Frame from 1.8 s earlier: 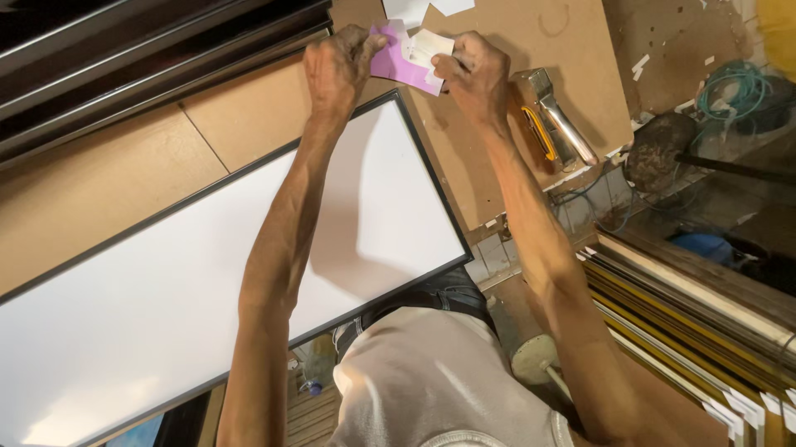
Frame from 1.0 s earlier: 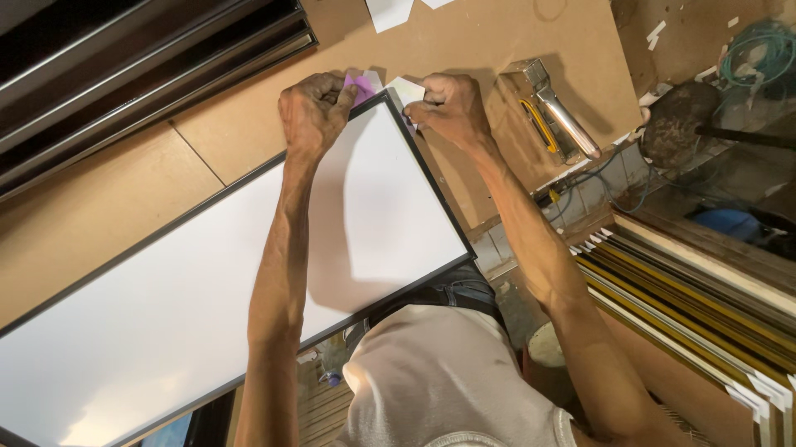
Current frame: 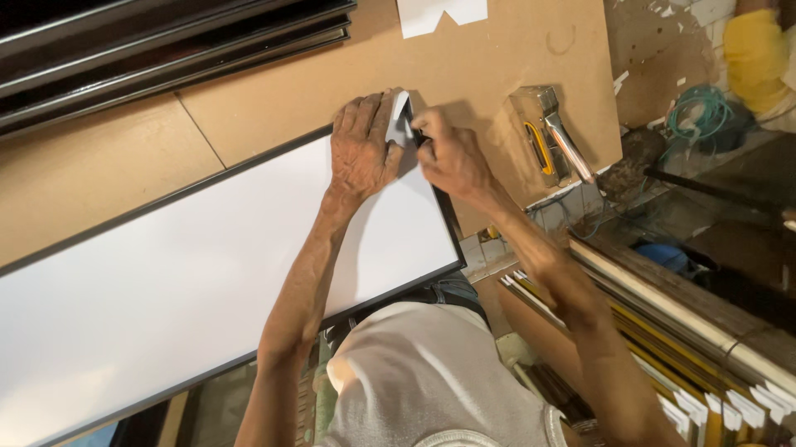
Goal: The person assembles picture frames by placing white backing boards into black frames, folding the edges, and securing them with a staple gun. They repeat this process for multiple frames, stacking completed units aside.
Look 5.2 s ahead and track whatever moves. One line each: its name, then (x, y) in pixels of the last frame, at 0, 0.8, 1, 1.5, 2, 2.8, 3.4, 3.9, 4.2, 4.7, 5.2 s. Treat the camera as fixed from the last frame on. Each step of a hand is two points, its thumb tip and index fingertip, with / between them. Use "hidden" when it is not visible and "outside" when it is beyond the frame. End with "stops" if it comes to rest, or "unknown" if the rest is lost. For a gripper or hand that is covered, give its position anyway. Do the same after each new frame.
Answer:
chrome and yellow staple gun: (550, 134) (550, 134) (550, 134) (545, 133) (501, 101) (444, 89) (517, 57) stops
pink and white paper corner protector: (400, 112) (377, 139) (364, 141) (302, 162) (235, 189) (219, 197) (360, 230) (298, 279) (298, 279) hidden hidden
pink and white paper corner protector: (442, 12) (442, 12) (442, 12) (442, 12) (442, 12) (442, 12) (442, 12) (468, 11) (572, 152) (462, 262) (467, 244)
left hand: (395, 144)/(386, 93) (433, 141)/(380, 101) (418, 138)/(384, 106) (411, 128)/(390, 117) (396, 132)/(377, 118) (393, 139)/(378, 128) (419, 172)/(393, 150) (379, 312)/(379, 302) (383, 292)/(381, 278) (457, 282)/(467, 264) (468, 292)/(460, 281)
right hand: (421, 142)/(417, 119) (415, 116)/(404, 100) (411, 108)/(401, 93) (544, 168)/(566, 149) (520, 138)/(516, 109) (464, 79)/(458, 68) (477, 39)/outside (522, 4)/outside (587, 143)/(585, 139) (505, 269)/(502, 241) (487, 214)/(487, 213)

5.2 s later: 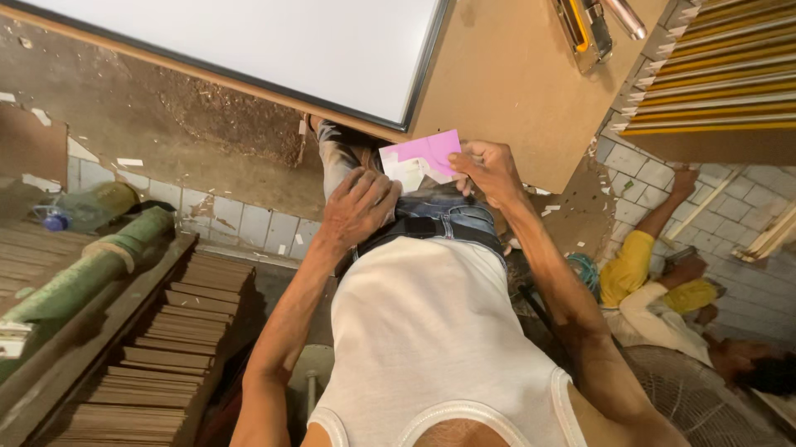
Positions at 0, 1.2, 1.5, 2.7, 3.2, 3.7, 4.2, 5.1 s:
pink and white paper corner protector: (420, 160) (387, 130) (387, 131) (390, 133) (396, 134) (397, 138) (389, 134) (401, 130)
left hand: (389, 198)/(394, 178) (360, 156)/(360, 148) (360, 157)/(361, 148) (363, 158)/(365, 144) (353, 151)/(364, 129) (355, 155)/(364, 134) (354, 155)/(366, 136) (398, 134)/(389, 116)
right hand: (452, 157)/(450, 160) (409, 110)/(411, 117) (407, 106)/(411, 110) (410, 108)/(415, 109) (414, 120)/(417, 115) (421, 137)/(415, 123) (396, 121)/(409, 124) (406, 119)/(419, 116)

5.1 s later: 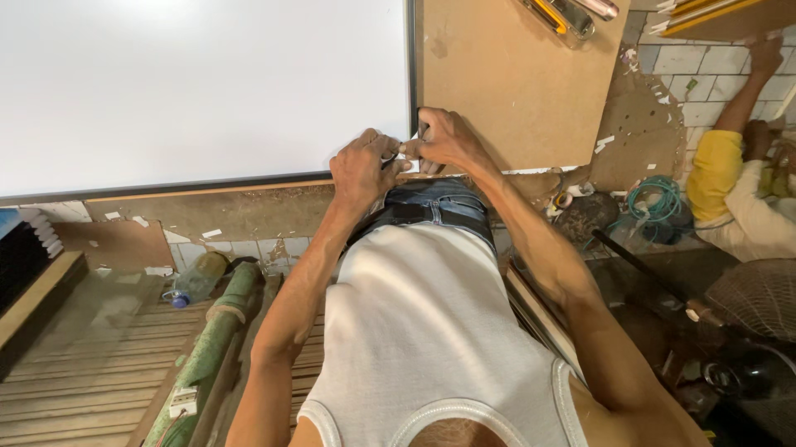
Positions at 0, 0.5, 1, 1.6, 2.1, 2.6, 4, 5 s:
black picture frame with white backing and landscape print: (205, 89) (205, 89) (205, 89) (205, 89) (205, 89) (205, 89) (323, 52) (247, 138)
chrome and yellow staple gun: (566, 15) (554, 8) (525, 100) (470, 192) (463, 191) (461, 182) (530, 77) (530, 77)
pink and white paper corner protector: (408, 159) (415, 157) (425, 155) (431, 158) (433, 156) (433, 157) (431, 137) (449, 195)
left hand: (406, 164)/(394, 151) (411, 155)/(400, 160) (417, 153)/(409, 154) (421, 157)/(417, 157) (422, 157)/(417, 158) (424, 157)/(417, 159) outside outside
right hand: (409, 146)/(420, 138) (534, 38)/(550, 18) (544, 141)/(547, 117) (489, 216)/(486, 187) (478, 216)/(484, 191) (476, 198)/(485, 186) (371, 178)/(371, 170) (455, 188)/(437, 161)

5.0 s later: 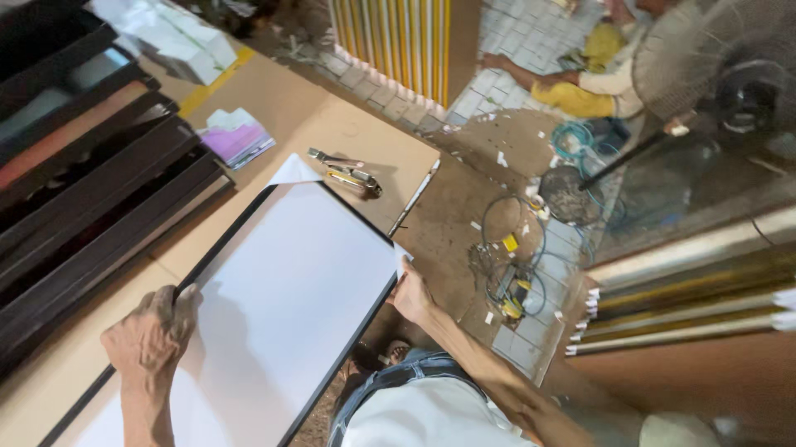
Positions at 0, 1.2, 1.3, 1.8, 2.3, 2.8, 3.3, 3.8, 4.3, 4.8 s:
black picture frame with white backing and landscape print: (249, 329) outside outside outside outside outside outside outside stops
pink and white paper corner protector: (294, 171) outside outside outside hidden hidden hidden hidden hidden hidden
pink and white paper corner protector: (402, 257) outside outside outside outside outside outside outside hidden hidden
left hand: (190, 295)/(170, 305) outside outside outside outside outside outside outside outside outside
right hand: (403, 253)/(380, 256) outside outside outside outside outside outside outside outside outside

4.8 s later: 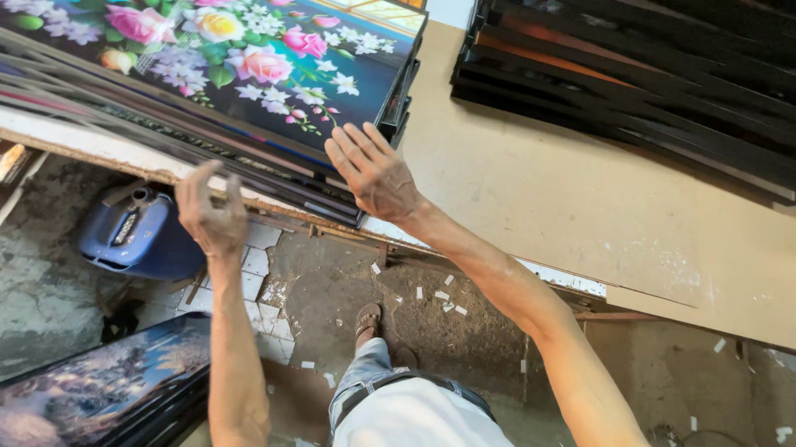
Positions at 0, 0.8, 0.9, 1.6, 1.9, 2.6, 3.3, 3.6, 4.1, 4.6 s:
black picture frame with white backing and rose print: (211, 56) (446, 164) (551, 205) (790, 242) (700, 216) (695, 203) (627, 247) (622, 256) (747, 229) (747, 229)
left hand: (232, 178)/(217, 167) (289, 183)/(274, 171) (369, 208)/(356, 196) (578, 179)/(588, 186) (607, 175)/(615, 175) (624, 170)/(615, 136) (546, 202)/(539, 180) (576, 207)/(576, 192) (657, 272)/(648, 266) (710, 268)/(702, 263)
right hand: (349, 168)/(330, 138) (660, 322)/(665, 309) (771, 363)/(786, 353) outside outside outside (765, 323)/(770, 327) outside (787, 213)/(789, 205) unknown

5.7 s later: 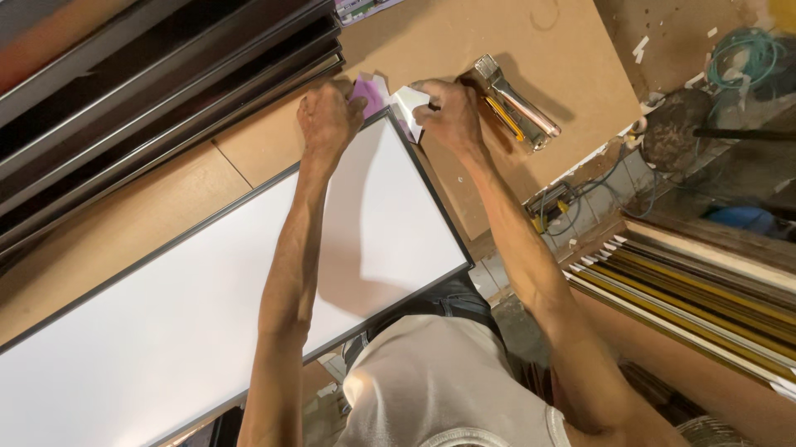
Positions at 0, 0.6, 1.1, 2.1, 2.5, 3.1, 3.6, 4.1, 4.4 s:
chrome and yellow staple gun: (510, 104) (510, 104) (510, 104) (510, 104) (510, 104) (515, 75) (430, 53) (418, 58) (422, 58)
pink and white paper corner protector: (388, 99) (387, 112) (390, 111) (410, 94) (397, 91) stops
left hand: (362, 104)/(352, 105) (365, 101)/(358, 102) (371, 108)/(367, 109) (432, 120)/(394, 94) (413, 112)/(385, 95) (406, 107)/(385, 94) (413, 110)/(392, 96) stops
right hand: (421, 108)/(414, 83) (410, 125)/(404, 122) (402, 124)/(412, 130) (427, 97)/(408, 78) (418, 84)/(404, 64) (521, 89)/(527, 79) (479, 41)/(443, 31) (457, 44)/(453, 30) (463, 39)/(453, 29)

